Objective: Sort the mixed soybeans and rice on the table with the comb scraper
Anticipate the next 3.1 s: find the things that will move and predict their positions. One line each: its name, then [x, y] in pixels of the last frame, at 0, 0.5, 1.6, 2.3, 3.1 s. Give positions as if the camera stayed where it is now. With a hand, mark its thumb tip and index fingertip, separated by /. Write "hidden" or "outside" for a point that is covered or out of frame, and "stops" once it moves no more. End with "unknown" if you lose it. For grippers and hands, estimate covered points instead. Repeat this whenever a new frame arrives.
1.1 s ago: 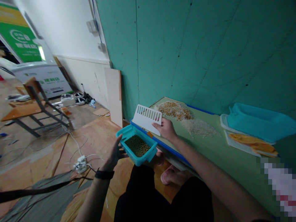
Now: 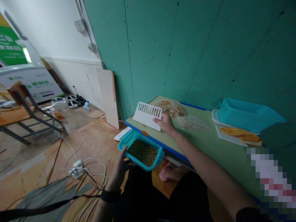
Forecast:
white slotted comb scraper: [148, 115] [145, 117] [141, 120] [145, 118] [143, 119]
right hand: [152, 120]/[154, 117] [150, 121]/[151, 118] [147, 123]/[147, 121] [151, 121]/[152, 118] [148, 123]/[150, 120]

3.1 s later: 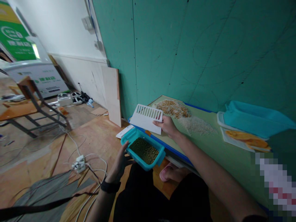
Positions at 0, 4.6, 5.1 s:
teal plastic box containing soybeans: [143, 149] [149, 154] [149, 154]
left hand: [127, 143]/[133, 145] [135, 149]/[136, 146] [134, 148]/[136, 148]

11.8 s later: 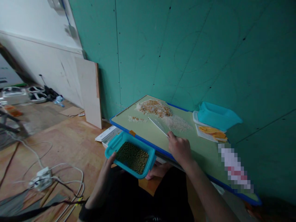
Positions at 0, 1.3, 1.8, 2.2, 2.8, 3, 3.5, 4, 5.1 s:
white slotted comb scraper: [159, 126] [152, 113] [147, 114] [146, 113] [142, 114] [143, 113] [140, 113] [137, 113] [133, 115]
right hand: [172, 138]/[168, 137] [157, 117]/[158, 117] [152, 119]/[153, 117] [152, 118]/[152, 116] [147, 119]/[148, 117] [147, 119]/[149, 117] [145, 118]/[146, 115] [142, 118]/[143, 115] [139, 120]/[140, 118]

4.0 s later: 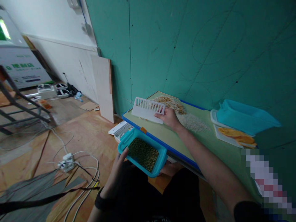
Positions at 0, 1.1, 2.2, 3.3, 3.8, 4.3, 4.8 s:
white slotted comb scraper: [148, 110] [145, 112] [148, 119] [164, 108] [168, 111] [168, 112] [165, 114]
teal plastic box containing soybeans: [142, 152] [142, 152] [138, 148] [145, 156] stops
left hand: [128, 148]/[131, 144] [128, 149]/[129, 145] [123, 144]/[125, 144] [130, 147]/[131, 146] [134, 147]/[133, 145] stops
right hand: [154, 115]/[155, 113] [151, 118]/[151, 115] [154, 125]/[155, 124] [168, 113]/[170, 111] [174, 115]/[175, 113] [173, 116]/[175, 114] [172, 118]/[173, 114]

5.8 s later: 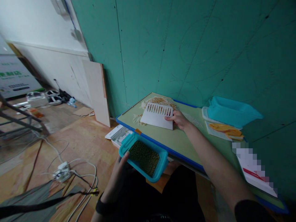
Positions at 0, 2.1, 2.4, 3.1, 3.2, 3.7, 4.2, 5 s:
white slotted comb scraper: [157, 115] [162, 124] [163, 128] [160, 127] [158, 128] [156, 127] [151, 133] [156, 121]
teal plastic box containing soybeans: [143, 157] hidden [143, 155] [140, 154] [139, 154] [138, 154] [136, 153] [136, 153]
right hand: [164, 119]/[164, 116] [169, 128]/[169, 125] [169, 133]/[170, 132] [166, 133]/[167, 135] [165, 133]/[166, 135] [163, 132]/[164, 134] [160, 137]/[158, 138] [166, 130]/[164, 131]

